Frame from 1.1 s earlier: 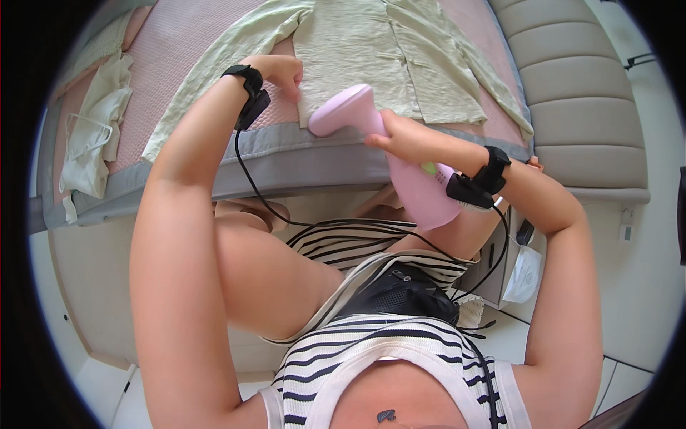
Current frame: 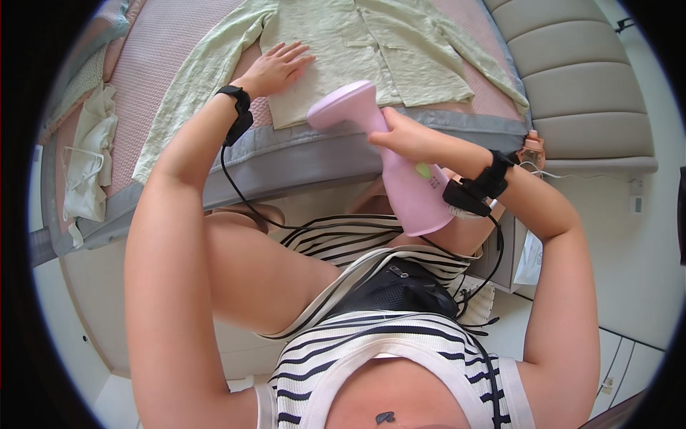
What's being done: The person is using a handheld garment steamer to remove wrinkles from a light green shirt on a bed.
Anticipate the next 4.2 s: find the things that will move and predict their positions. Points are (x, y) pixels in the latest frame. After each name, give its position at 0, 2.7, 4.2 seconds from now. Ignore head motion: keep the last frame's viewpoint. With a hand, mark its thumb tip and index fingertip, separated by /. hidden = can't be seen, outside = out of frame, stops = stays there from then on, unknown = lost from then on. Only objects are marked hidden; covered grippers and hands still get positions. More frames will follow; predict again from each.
pink handheld garment steamer: (396, 159) (423, 154) (422, 153)
right hand: (370, 137)/(380, 124) (400, 124)/(411, 117) (399, 127)/(401, 120)

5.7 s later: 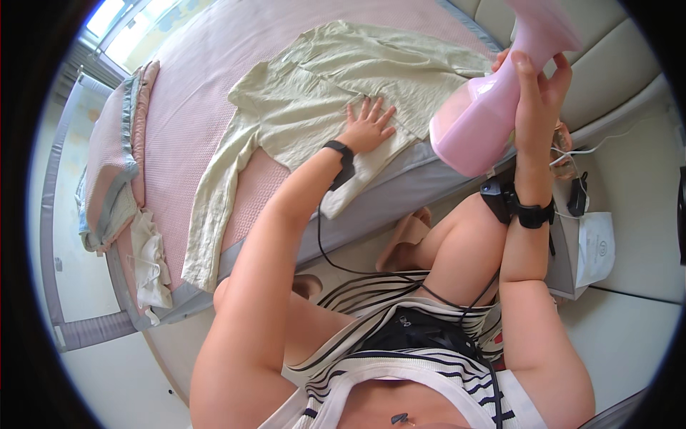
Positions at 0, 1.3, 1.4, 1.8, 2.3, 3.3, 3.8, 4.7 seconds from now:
pink handheld garment steamer: (504, 84) (524, 92) (522, 93) (452, 72) (434, 115) (413, 121) (461, 89) (562, 234)
light green shirt: (338, 99) (372, 58) (365, 61) (343, 72) (331, 86) (360, 81) (358, 81) (306, 71)
left hand: (393, 131)/(393, 108) (376, 77)/(371, 66) (335, 81)/(325, 72) (258, 184)/(248, 181) (269, 174)/(255, 169) (298, 173)/(292, 152) (372, 126)/(376, 104) (290, 42)/(290, 40)
right hand: (517, 55)/(541, 47) (556, 75)/(547, 60) (554, 76)/(541, 58) (445, 41)/(446, 29) (405, 102)/(413, 92) (402, 123)/(417, 100) (453, 69)/(467, 58) (562, 223)/(574, 216)

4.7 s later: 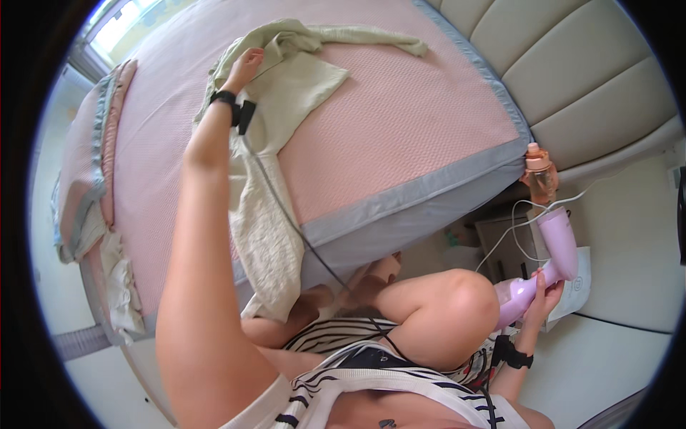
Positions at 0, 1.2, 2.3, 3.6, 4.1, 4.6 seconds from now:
pink handheld garment steamer: (539, 279) (439, 118) (435, 115) (393, 104) stops
light green shirt: (273, 94) (223, 105) (223, 105) (221, 123) (211, 143) (218, 138)
left hand: (259, 59)/(259, 56) (240, 196)/(264, 170) (259, 231)/(256, 209) (240, 202)/(252, 199) (261, 265)/(266, 255) (248, 255)/(248, 263)
right hand: (540, 273)/(553, 263) (433, 110)/(446, 101) (421, 79)/(459, 77) (258, 160)/(273, 166) (284, 241)/(283, 233) (302, 240)/(311, 235)

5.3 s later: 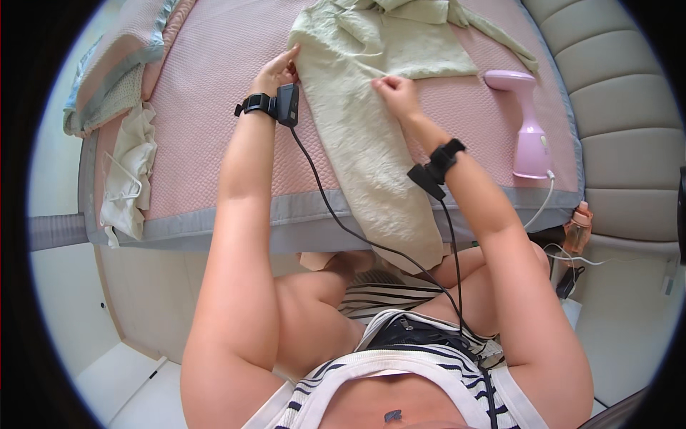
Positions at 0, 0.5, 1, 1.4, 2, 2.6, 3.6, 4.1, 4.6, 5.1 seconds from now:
light green shirt: (359, 62) (354, 61) (351, 66) (360, 60) (379, 57) (370, 47) (378, 52) (363, 57) (363, 57) (370, 43)
left hand: (298, 46)/(301, 52) (308, 52)/(305, 53) (295, 55)/(285, 44) (360, 85)/(361, 61) (362, 51)/(365, 34) (360, 82)/(361, 59) (346, 81)/(351, 67) (294, 102)/(284, 84) (297, 111)/(286, 96) (309, 41)/(299, 43)
right hand: (372, 83)/(375, 90) (373, 69)/(372, 79) (387, 89)/(389, 86) (427, 79)/(436, 66) (440, 48)/(439, 34) (404, 110)/(401, 94) (426, 176)/(425, 174) (420, 180)/(421, 175) (402, 136)/(411, 143) (374, 67)/(391, 51)

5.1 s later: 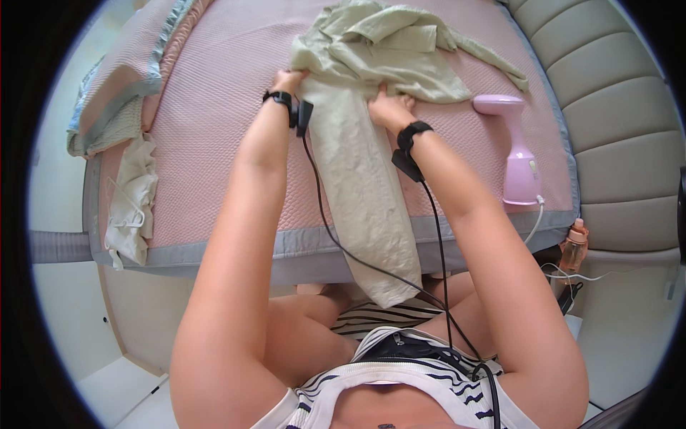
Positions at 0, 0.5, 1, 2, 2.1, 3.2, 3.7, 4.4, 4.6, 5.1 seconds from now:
light green shirt: (359, 73) (354, 75) (357, 126) (355, 72) (348, 69) (366, 83) stops
left hand: (300, 72)/(291, 74) (318, 53)/(302, 35) (355, 161)/(364, 132) (383, 143)/(389, 117) (380, 140)/(385, 115) (366, 131)/(354, 99) (325, 100)/(314, 78) outside unknown
right hand: (363, 98)/(380, 79) (373, 95)/(385, 77) (402, 218)/(408, 197) (415, 214)/(413, 199) (411, 226)/(403, 210) (377, 148)/(372, 118) (369, 163)/(377, 130) (539, 128)/(539, 104) (596, 178)/(598, 147) (460, 191)/(451, 172)

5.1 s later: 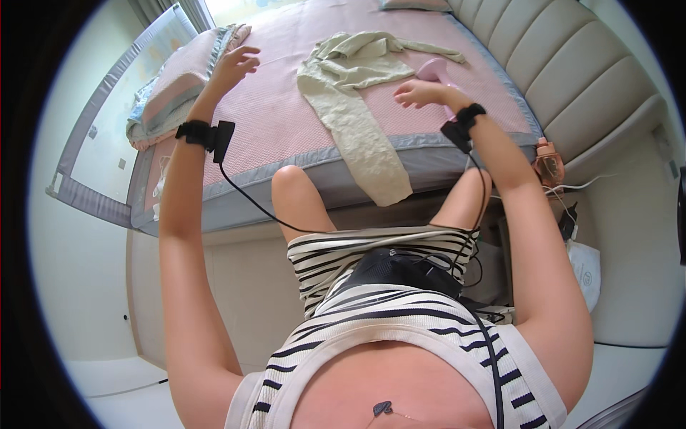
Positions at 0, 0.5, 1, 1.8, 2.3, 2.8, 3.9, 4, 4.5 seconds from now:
pink handheld garment steamer: (445, 82) (445, 82) (445, 82) (445, 82) (445, 82) (445, 82) (445, 82) (445, 82) (457, 95)
left hand: (260, 62)/(262, 54) (324, 121)/(317, 126) (323, 136)/(317, 135) (360, 116)/(358, 100) (351, 124)/(350, 105) (362, 92)/(358, 78) (350, 126)/(350, 108) (354, 129)/(356, 113) (356, 141)/(346, 117)
right hand: (396, 99)/(396, 99) (373, 142)/(379, 142) (373, 156)/(382, 139) (383, 108)/(384, 92) (373, 81)/(369, 73) (385, 65)/(385, 62) (407, 190)/(388, 173) (406, 174)/(393, 159) (444, 83)/(450, 87)

